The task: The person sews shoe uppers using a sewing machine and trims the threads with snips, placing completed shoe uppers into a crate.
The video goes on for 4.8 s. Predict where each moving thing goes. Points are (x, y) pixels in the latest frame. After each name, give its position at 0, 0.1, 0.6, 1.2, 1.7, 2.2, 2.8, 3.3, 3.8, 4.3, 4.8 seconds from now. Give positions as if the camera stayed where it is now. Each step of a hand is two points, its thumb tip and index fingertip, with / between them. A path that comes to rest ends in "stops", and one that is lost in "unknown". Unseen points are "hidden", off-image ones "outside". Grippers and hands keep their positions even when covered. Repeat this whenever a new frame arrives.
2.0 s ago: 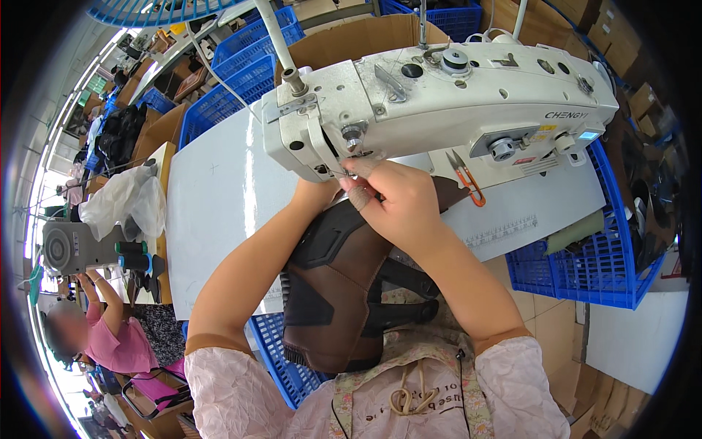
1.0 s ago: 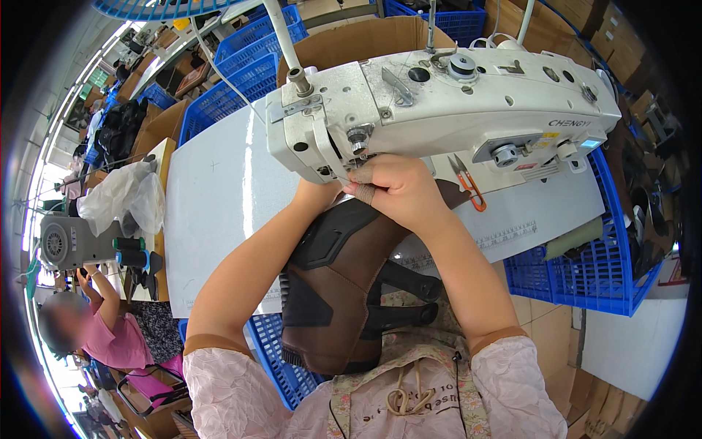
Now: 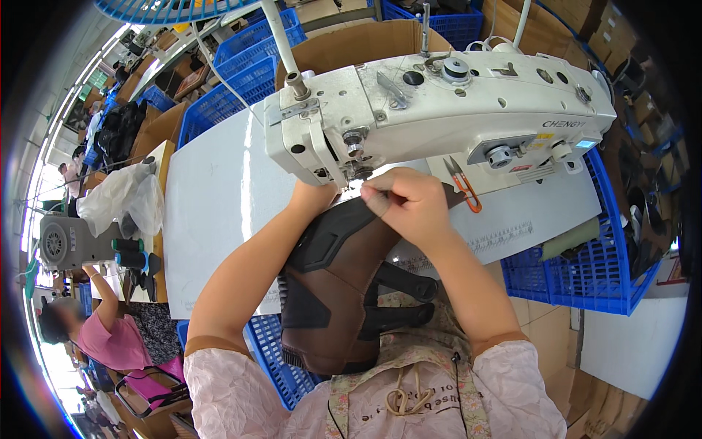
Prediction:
brown and black shoe upper: (338, 274) (338, 274) (338, 274) (338, 274) (338, 274) (344, 284) (347, 276) (349, 275) (343, 283) (335, 303) (332, 292)
left hand: (346, 177)/(343, 162) (343, 182)/(338, 167) (339, 195)/(338, 189) (352, 186)/(349, 173) (348, 200)/(346, 196) (347, 209)/(346, 203) (345, 204)/(344, 195) (335, 176)/(331, 175) (323, 198)/(313, 203) (306, 209)/(313, 226) (268, 210)/(322, 223)
right hand: (364, 197)/(369, 189) (379, 188)/(384, 182) (340, 234)/(335, 204) (277, 215)/(339, 149) (330, 218)/(343, 204) (358, 232)/(368, 224) (349, 204)/(352, 199) (354, 205)/(369, 202) (349, 220)/(377, 212) (408, 280)/(350, 235) (404, 285)/(355, 263)

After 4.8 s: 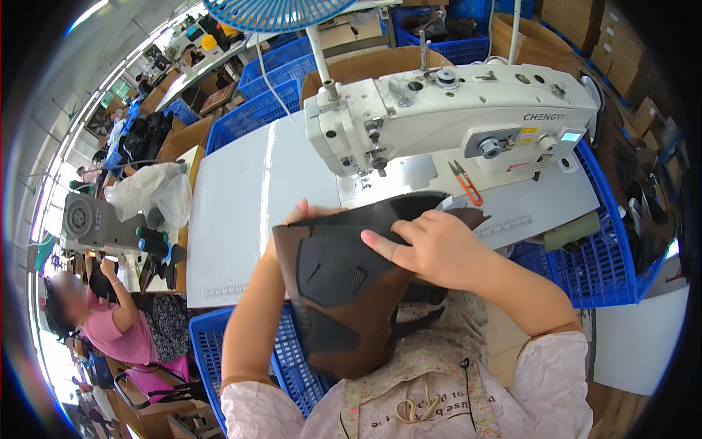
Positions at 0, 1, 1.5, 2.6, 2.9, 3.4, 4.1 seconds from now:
brown and black shoe upper: (347, 279) (351, 259) (356, 258) (359, 255) (358, 256) (352, 251) (349, 237)
left hand: (295, 195)/(340, 214) (318, 241)/(323, 239) (323, 237)/(313, 231) (372, 262)/(357, 220) (371, 262)/(357, 221) (364, 255)/(355, 218) (365, 235)/(350, 213)
right hand: (412, 262)/(369, 234) (401, 237)/(373, 213) (400, 247)/(378, 231) (405, 241)/(383, 217) (406, 240)/(382, 217) (400, 230)/(381, 210) (403, 212)/(382, 198)

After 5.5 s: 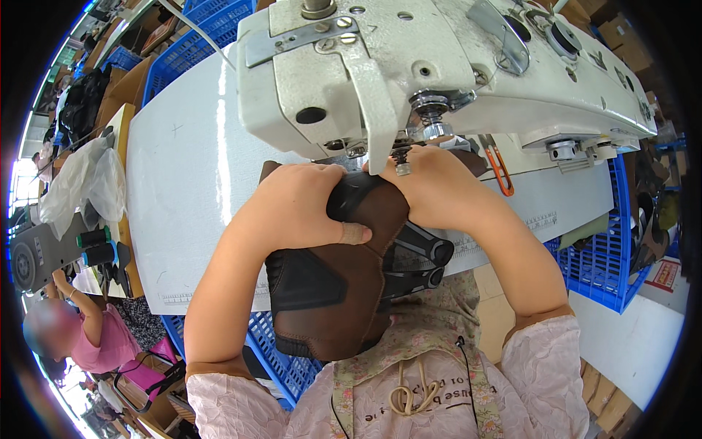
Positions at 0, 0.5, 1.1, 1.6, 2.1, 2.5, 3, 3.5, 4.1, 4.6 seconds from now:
brown and black shoe upper: (344, 255) (343, 256) (349, 252) (350, 238) (356, 235) (352, 236) (353, 236) (352, 257) (342, 290) (357, 343)
orange thread snips: (497, 165) (497, 165) (497, 165) (497, 165) (497, 165) (497, 165) (497, 165) (497, 165) (497, 165) (487, 149)
left hand: (359, 238)/(331, 200) (363, 236)/(334, 199) (371, 223)/(334, 188) (374, 213)/(359, 165) (376, 208)/(359, 149) (378, 210)/(365, 150) (376, 208)/(363, 147) (371, 257)/(334, 190) (276, 266)/(248, 235) (264, 338)/(260, 289)
right hand: (396, 197)/(374, 166) (409, 195)/(382, 178) (419, 179)/(412, 173) (409, 159)/(397, 148) (408, 151)/(392, 134) (415, 158)/(400, 144) (417, 155)/(403, 142) (413, 206)/(395, 186) (402, 261)/(382, 230) (488, 157)/(493, 154)

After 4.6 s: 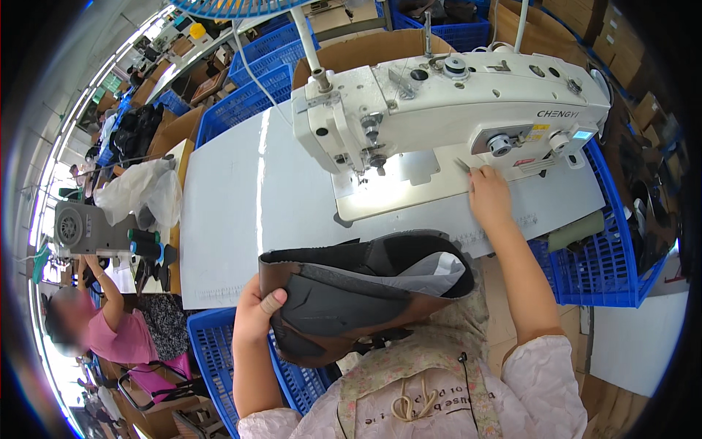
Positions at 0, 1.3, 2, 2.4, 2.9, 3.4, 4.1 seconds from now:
brown and black shoe upper: (353, 299) (372, 335) (282, 368) (204, 257) (317, 73) hidden hidden
brown and black shoe upper: (603, 88) (603, 88) (603, 88) (603, 88) (603, 88) (603, 88) (601, 103)
orange thread snips: (469, 175) (408, 282) (425, 207) (428, 218) (418, 222) (429, 208) (433, 212)
left hand: (284, 293)/(287, 268) (284, 316)/(298, 289) (226, 376)/(227, 358) (161, 266)/(169, 257) (293, 98)/(297, 103) (370, 250)/(375, 238) (396, 281)/(415, 246)
right hand: (471, 181)/(476, 178) (420, 294)/(410, 273) (423, 214)/(426, 200) (426, 226)/(429, 211) (419, 230)/(424, 215) (437, 217)/(442, 204) (579, 128)/(584, 129)

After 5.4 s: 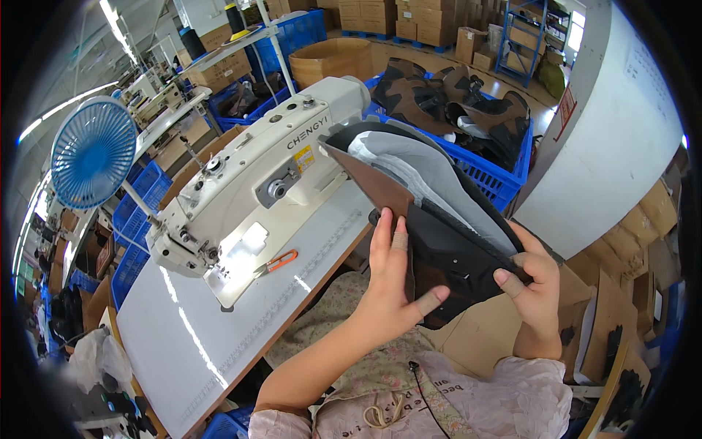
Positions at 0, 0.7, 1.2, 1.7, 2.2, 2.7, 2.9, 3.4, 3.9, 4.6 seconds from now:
brown and black shoe upper: (439, 225) (343, 342) (291, 386) (301, 359) (282, 336) (270, 344) (257, 358) (237, 339) (238, 333) (225, 318)
orange thread snips: (276, 262) (276, 262) (270, 269) (333, 196) stops
left hand: (440, 288)/(398, 220) (291, 288)/(306, 281) (232, 389)/(245, 387) (243, 362)/(256, 361) (257, 327)/(268, 331) (246, 407)/(260, 370) (287, 410)/(260, 363) (219, 338)/(223, 335) (220, 332)/(222, 334) (251, 319)/(235, 301)
right hand: (496, 277)/(507, 273) (442, 290)/(409, 253) (292, 283)/(277, 271) (324, 235)/(316, 222) (318, 382)/(313, 355) (320, 374)/(327, 345) (301, 369)/(307, 342) (274, 307)/(236, 297) (274, 303)/(259, 298) (265, 294)/(252, 289)

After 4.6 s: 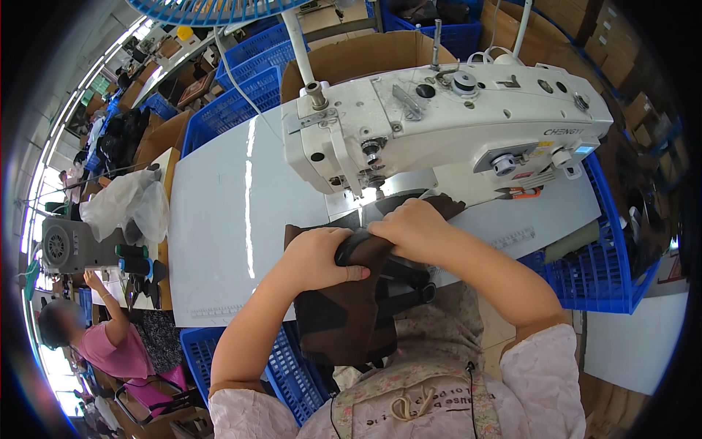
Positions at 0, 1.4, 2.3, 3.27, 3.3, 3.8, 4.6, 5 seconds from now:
brown and black shoe upper: (353, 285) (348, 286) (349, 274) (351, 273) stops
left hand: (366, 278)/(351, 237) (362, 274)/(348, 232) (362, 252)/(345, 232) (359, 249)/(343, 228) (358, 251)/(345, 226) (359, 250)/(344, 226) (364, 249)/(344, 230) (366, 264)/(343, 217)
right hand: (391, 249)/(380, 236) (397, 244)/(376, 229) (400, 223)/(389, 215) (398, 222)/(390, 215) (398, 222)/(390, 215) (399, 221)/(390, 214) (389, 219)/(366, 209) (394, 223)/(372, 218)

